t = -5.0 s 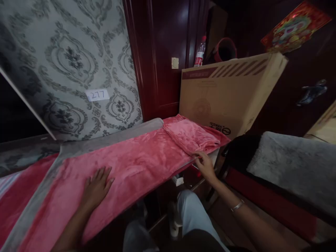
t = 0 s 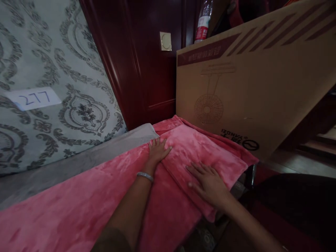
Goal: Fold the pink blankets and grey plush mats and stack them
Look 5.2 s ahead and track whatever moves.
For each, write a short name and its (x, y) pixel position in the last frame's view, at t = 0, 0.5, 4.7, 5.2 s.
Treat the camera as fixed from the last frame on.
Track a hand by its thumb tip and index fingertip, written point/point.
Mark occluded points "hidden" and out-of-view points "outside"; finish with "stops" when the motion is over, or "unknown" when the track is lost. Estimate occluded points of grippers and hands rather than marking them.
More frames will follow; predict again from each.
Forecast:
pink plush blanket: (144, 193) (144, 193) (139, 213) (135, 213)
right hand: (189, 178)/(186, 165) (204, 164)/(204, 153) outside outside

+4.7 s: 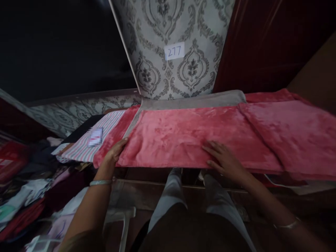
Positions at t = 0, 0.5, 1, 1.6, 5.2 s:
pink plush blanket: (220, 137) (215, 136) (215, 136) (208, 133) (216, 135)
left hand: (131, 139)/(131, 141) (130, 153)/(128, 156) (128, 152)/(125, 157) (132, 146)/(124, 153) (131, 147)/(128, 150)
right hand: (208, 159)/(204, 146) (202, 160)/(193, 154) (200, 164)/(193, 158) (192, 130)/(188, 131) (205, 157)/(198, 155)

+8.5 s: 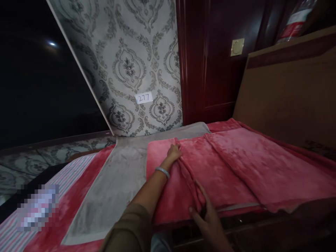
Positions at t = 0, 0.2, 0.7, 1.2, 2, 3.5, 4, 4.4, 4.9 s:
pink plush blanket: (213, 172) (215, 169) (221, 169) (225, 168) (219, 170) (225, 166) (224, 167) (225, 168) (224, 170)
left hand: (181, 150)/(181, 144) (180, 147)/(180, 142) (202, 146)/(202, 144) (164, 150)/(162, 145) (164, 184)/(155, 171) (164, 180)/(157, 171) (163, 180)/(157, 171) (166, 181)/(158, 171) (174, 195)/(160, 172)
right hand: (190, 203)/(194, 181) (195, 200)/(194, 185) (219, 199)/(217, 186) (221, 187)/(216, 172) (220, 184)/(217, 170) (192, 146)/(190, 139) (195, 144)/(192, 136) (198, 153)/(196, 141) (207, 167)/(205, 151)

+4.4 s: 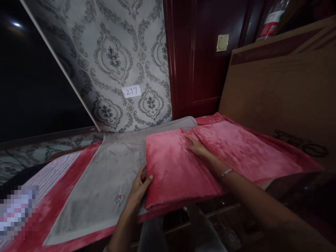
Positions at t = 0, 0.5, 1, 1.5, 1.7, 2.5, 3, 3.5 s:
pink plush blanket: (209, 157) (208, 159) (198, 162) (194, 160) (192, 160) (170, 156) (151, 174) (160, 174)
left hand: (154, 174)/(147, 165) (162, 186)/(149, 166) (160, 196)/(144, 175) (160, 206)/(147, 180) (161, 206)/(147, 180) (114, 196)/(108, 171) (84, 226)/(79, 212) (118, 217)/(119, 197)
right hand: (186, 146)/(184, 135) (194, 159)/(192, 144) (163, 144)/(156, 138) (163, 145)/(158, 140) (164, 143)/(162, 141) (142, 112)/(141, 108) (122, 156)/(122, 150) (137, 151)/(139, 146)

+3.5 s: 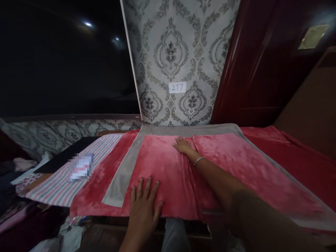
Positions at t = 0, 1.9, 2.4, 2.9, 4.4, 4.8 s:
pink plush blanket: (202, 174) (197, 169) (200, 170) hidden (200, 168) (198, 170)
left hand: (157, 199)/(158, 182) (198, 132)/(196, 133) unknown
right hand: (173, 144)/(174, 140) (237, 210)/(216, 188) (237, 208)/(221, 184) (239, 182)/(230, 169) (219, 199)/(211, 183) (206, 205)/(197, 192)

